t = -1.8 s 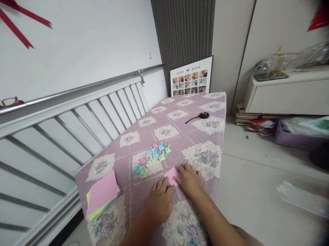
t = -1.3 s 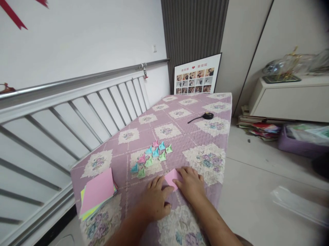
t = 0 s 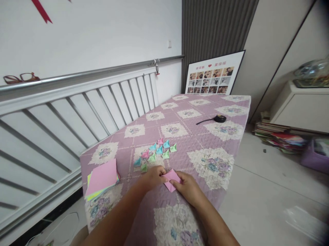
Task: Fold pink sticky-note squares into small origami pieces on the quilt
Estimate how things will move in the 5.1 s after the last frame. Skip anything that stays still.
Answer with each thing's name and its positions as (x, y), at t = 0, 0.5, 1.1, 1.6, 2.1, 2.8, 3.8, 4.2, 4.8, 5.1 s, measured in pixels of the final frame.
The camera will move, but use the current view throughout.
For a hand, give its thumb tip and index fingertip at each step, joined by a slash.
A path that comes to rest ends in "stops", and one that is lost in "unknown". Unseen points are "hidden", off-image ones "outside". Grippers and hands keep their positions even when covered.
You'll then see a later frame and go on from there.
folded pink paper square: (172, 180) (159, 186) (157, 194) (158, 193) (158, 193) (157, 193) (157, 193) (155, 192) stops
left hand: (165, 180)/(165, 178) (153, 187)/(154, 190) (152, 201)/(154, 203) (151, 196)/(152, 201) (151, 195)/(149, 200) (152, 195)/(149, 199) (151, 194)/(149, 197) (151, 195)/(148, 199) (150, 197)/(148, 201) (151, 197)/(148, 197)
right hand: (172, 180)/(169, 179) (163, 186)/(162, 189) (165, 199)/(162, 201) (163, 193)/(166, 198) (164, 191)/(168, 196) (164, 190)/(168, 196) (164, 187)/(163, 189) (158, 192)/(158, 195) stops

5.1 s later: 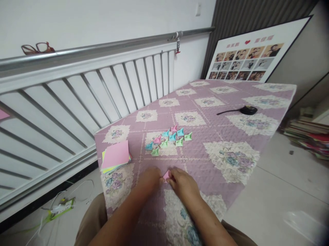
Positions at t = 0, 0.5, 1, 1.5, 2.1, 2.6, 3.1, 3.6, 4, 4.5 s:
left hand: (163, 180)/(160, 179) (159, 180)/(158, 179) (161, 189)/(168, 179) (163, 194)/(171, 181) (163, 196)/(171, 181) (165, 194)/(171, 182) (165, 194)/(171, 182) (156, 193)/(164, 182) (158, 186)/(161, 180) (162, 180)/(163, 181)
right hand: (170, 179)/(170, 178) (171, 179)/(171, 179) (171, 177)/(171, 178) (175, 178)/(176, 180) (184, 179)/(188, 182) (173, 184)/(165, 175) (176, 181)/(169, 173) (174, 186)/(168, 181) (173, 185)/(169, 177) (171, 181)/(168, 175)

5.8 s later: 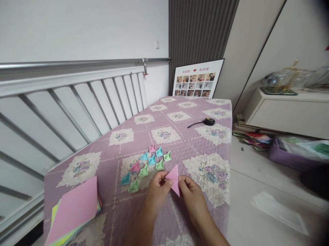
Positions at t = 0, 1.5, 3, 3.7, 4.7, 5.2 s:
folded pink paper square: (174, 179) (174, 183) (178, 187) (181, 187) (182, 189) (184, 193)
left hand: (173, 180)/(171, 174) (170, 176)/(172, 179) (172, 178)/(175, 175) (178, 187)/(174, 189) (184, 190)/(184, 191) (183, 196)/(184, 196)
right hand: (177, 177)/(175, 184) (180, 190)/(172, 181) (179, 190)/(177, 198) (181, 188)/(182, 194) (186, 184)/(188, 191) (186, 183)/(186, 189)

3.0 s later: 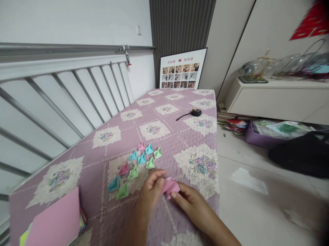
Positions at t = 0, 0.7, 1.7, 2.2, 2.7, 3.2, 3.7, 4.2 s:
folded pink paper square: (170, 187) (173, 184) (174, 187) (177, 191) (179, 184) (176, 180) (168, 185) (168, 186)
left hand: (163, 177)/(166, 173) (170, 185)/(166, 187) (176, 188)/(176, 188) (176, 193)/(177, 193) (174, 189)/(174, 195) (172, 183)/(173, 182) (161, 176)/(163, 180) (164, 177)/(165, 183)
right hand: (171, 190)/(170, 198) (173, 187)/(175, 192) (178, 182)/(181, 188) (177, 181)/(178, 187) (183, 175)/(184, 184) (182, 173)/(182, 182) (171, 177)/(171, 185) (169, 178)/(170, 184)

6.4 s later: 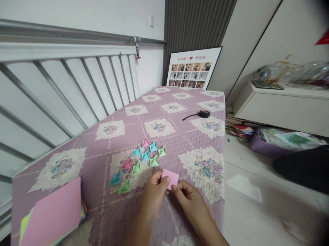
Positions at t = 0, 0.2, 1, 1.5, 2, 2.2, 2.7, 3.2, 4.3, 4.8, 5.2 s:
folded pink paper square: (171, 179) (173, 186) (182, 192) (180, 195) (181, 195) (182, 193) (162, 221) (154, 241) (155, 236) stops
left hand: (169, 176)/(170, 179) (172, 183)/(171, 188) (176, 185)/(178, 192) (177, 184)/(177, 185) (177, 184)/(171, 193) (174, 185)/(175, 190) (151, 213)/(151, 209) outside/(156, 243) outside/(155, 242) outside outside
right hand: (173, 184)/(175, 194) (177, 181)/(176, 178) (185, 179)/(185, 188) (181, 180)/(181, 189) (182, 181)/(181, 189) (184, 179)/(183, 187) (161, 204)/(162, 208) (153, 217)/(151, 223) (159, 228)/(158, 223) (158, 227)/(152, 218) (157, 229)/(152, 226)

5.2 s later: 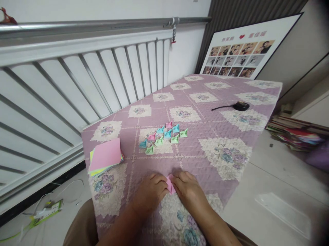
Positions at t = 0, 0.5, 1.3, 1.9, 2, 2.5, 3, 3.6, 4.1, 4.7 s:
left hand: (169, 189)/(171, 192) (168, 188)/(170, 193) (165, 183)/(166, 186) (165, 179)/(163, 182) (165, 179)/(164, 182) (165, 178)/(163, 181) (164, 178)/(163, 179) (169, 185)/(176, 181) (160, 188)/(170, 181) (162, 187)/(165, 184)
right hand: (173, 181)/(169, 179) (175, 195)/(170, 185) (176, 185)/(176, 187) (176, 182)/(178, 186) (177, 181)/(179, 186) (177, 179)/(180, 185) (177, 179)/(181, 185) (180, 180)/(178, 182) (176, 192)/(172, 183) (177, 193)/(178, 189)

